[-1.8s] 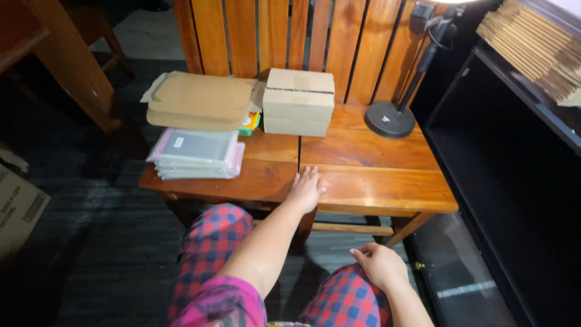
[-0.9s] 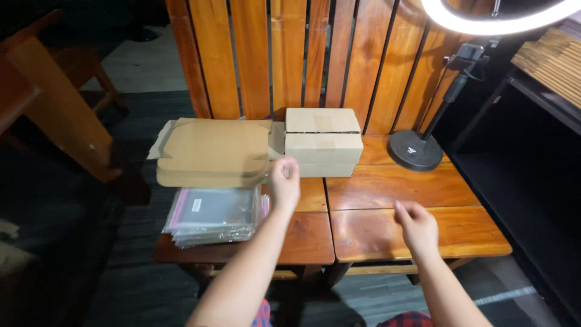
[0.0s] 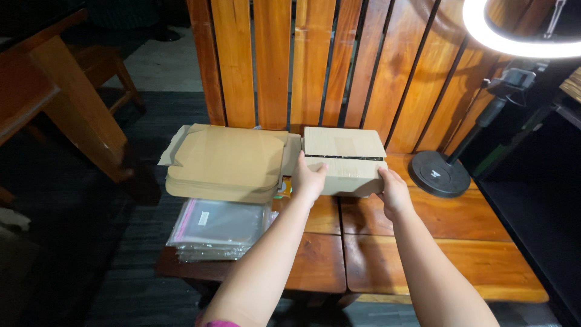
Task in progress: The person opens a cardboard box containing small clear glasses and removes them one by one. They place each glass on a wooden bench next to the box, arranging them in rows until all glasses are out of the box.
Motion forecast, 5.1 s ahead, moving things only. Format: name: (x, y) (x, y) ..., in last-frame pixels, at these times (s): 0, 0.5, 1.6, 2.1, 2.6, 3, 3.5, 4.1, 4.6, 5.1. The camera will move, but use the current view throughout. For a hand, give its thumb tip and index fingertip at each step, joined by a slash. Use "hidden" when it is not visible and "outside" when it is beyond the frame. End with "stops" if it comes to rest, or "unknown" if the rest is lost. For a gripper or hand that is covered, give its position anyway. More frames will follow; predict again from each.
cardboard box of glasses with dividers: (343, 160) (350, 207) (344, 241) (344, 246) (344, 232) (345, 235) (343, 235) stops
left hand: (326, 167)/(301, 154) (332, 225)/(301, 204) (323, 266)/(293, 240) (325, 256)/(299, 224) (347, 198)/(336, 196) (359, 203)/(332, 208) (351, 210)/(343, 197) (313, 280)/(293, 260) (300, 261)/(299, 253) (290, 253)/(291, 252)
right hand: (380, 167)/(381, 168) (389, 227)/(389, 219) (384, 264)/(385, 256) (384, 274)/(395, 263) (381, 274)/(395, 260) (381, 276)/(395, 262) (381, 272)/(393, 260) (393, 258)/(393, 261) (400, 252)/(394, 257) (409, 268)/(400, 266)

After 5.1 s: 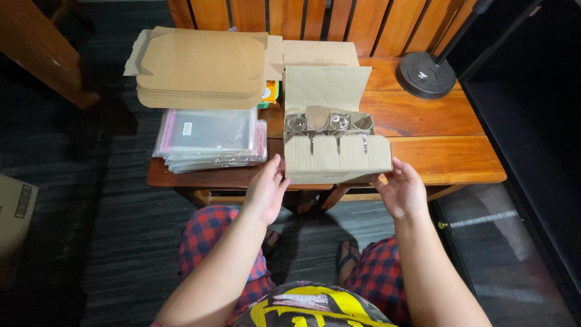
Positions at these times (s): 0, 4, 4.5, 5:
cardboard box of glasses with dividers: (331, 141) (326, 152) stops
right hand: (395, 158)/(387, 158) (352, 179)/(355, 183) (385, 199)/(386, 202) (380, 201)/(385, 198)

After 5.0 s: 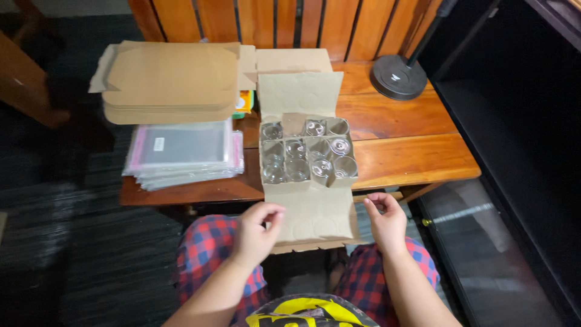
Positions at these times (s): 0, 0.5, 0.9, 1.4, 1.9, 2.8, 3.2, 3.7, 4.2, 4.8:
small clear glass: (345, 168) (345, 168) (345, 168) (346, 166) (347, 168) (357, 154) (380, 156) (437, 144) (444, 111) (442, 92)
left hand: (281, 214)/(285, 210) (324, 180)/(325, 175) (337, 173)/(335, 162) (341, 177)/(335, 161) (343, 181)/(334, 162) (359, 161)/(354, 138) (384, 164)/(376, 139) (436, 153)/(432, 129) (438, 124)/(436, 106) (440, 103)/(431, 95)
right hand: (366, 201)/(370, 197) (363, 177)/(364, 162) (361, 175)/(355, 155) (357, 178)/(353, 154) (354, 181)/(352, 159) (364, 165)/(368, 142) (376, 173)/(392, 141) (423, 155)/(451, 135) (437, 120)/(460, 105) (433, 99)/(454, 89)

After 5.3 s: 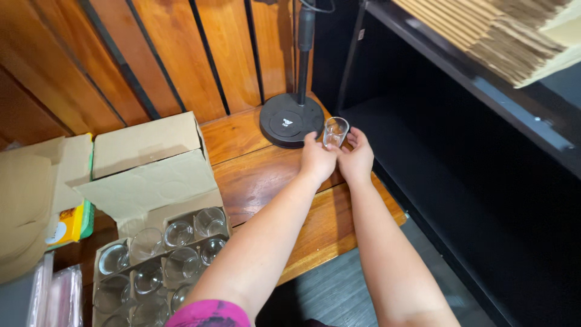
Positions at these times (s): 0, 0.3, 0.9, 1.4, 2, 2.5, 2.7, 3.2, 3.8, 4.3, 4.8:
small clear glass: (213, 251) (213, 251) (213, 251) (216, 247) (219, 244) (216, 244) (211, 252) (221, 261) (241, 256) (294, 224) (316, 178)
left hand: (333, 145)/(317, 135) (324, 155)/(305, 136) (155, 273)/(154, 255) (205, 270)/(200, 251) (206, 261)/(200, 246) (187, 252)/(197, 240) (181, 255)/(185, 243) (187, 279)/(222, 277) (247, 285)/(223, 254) (298, 255)/(277, 220) (322, 198)/(307, 176)
right hand: (328, 146)/(351, 130) (338, 161)/(360, 151) (259, 238)/(264, 224) (216, 271)/(223, 243) (210, 267)/(221, 238) (197, 275)/(215, 240) (188, 280)/(209, 241) (190, 308)/(229, 265) (234, 290)/(252, 264) (285, 248)/(308, 230) (312, 197)/(328, 185)

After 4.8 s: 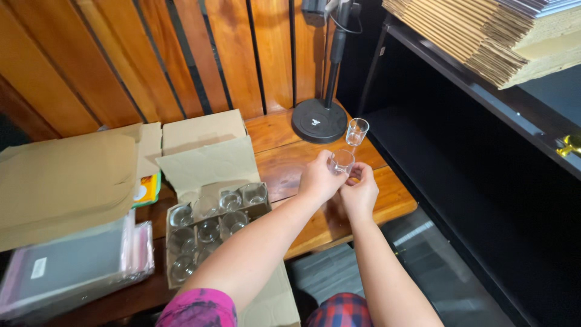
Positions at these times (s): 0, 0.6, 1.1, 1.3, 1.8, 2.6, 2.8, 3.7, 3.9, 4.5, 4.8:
small clear glass: (341, 163) (344, 144) (344, 138) stops
left hand: (347, 177)/(335, 159) (349, 154)/(339, 140) (348, 145)/(338, 141) (348, 145)/(335, 141) (346, 144)/(331, 141) (333, 176)/(328, 169) (285, 185)/(281, 177) (226, 273)/(223, 243) stops
right hand: (338, 177)/(352, 167) (343, 153)/(353, 146) (344, 149)/(353, 142) (345, 145)/(350, 143) (345, 145)/(342, 151) (351, 159)/(352, 155) (338, 172)/(341, 167) (236, 266)/(235, 235) (235, 271)/(235, 237) (237, 272)/(241, 237) (230, 270)/(239, 239)

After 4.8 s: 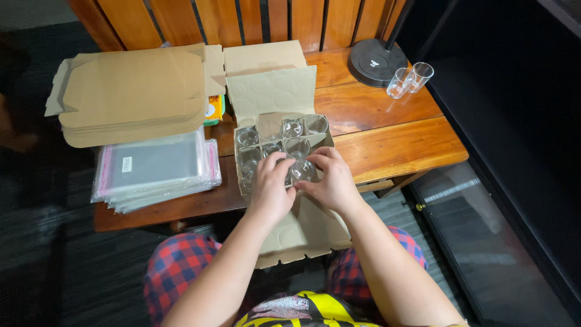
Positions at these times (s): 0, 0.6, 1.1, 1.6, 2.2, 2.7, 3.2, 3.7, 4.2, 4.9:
small clear glass: (302, 172) (329, 146) (380, 127) (388, 116) (383, 89) (383, 83) (383, 83) (381, 87) stops
left hand: (291, 188)/(292, 162) (322, 159)/(306, 143) (376, 135)/(367, 135) (388, 132)/(378, 115) (384, 100)/(378, 85) (387, 95)/(378, 81) (385, 93)/(375, 84) (321, 111)/(317, 99) (294, 160)/(291, 145) (294, 164)/(285, 143)
right hand: (299, 186)/(308, 161) (321, 162)/(338, 135) (368, 146)/(397, 119) (380, 130)/(402, 112) (379, 99)/(393, 89) (384, 93)/(393, 86) (383, 99)/(391, 97) (360, 114)/(366, 112) (307, 167)/(311, 140) (301, 166)/(305, 138)

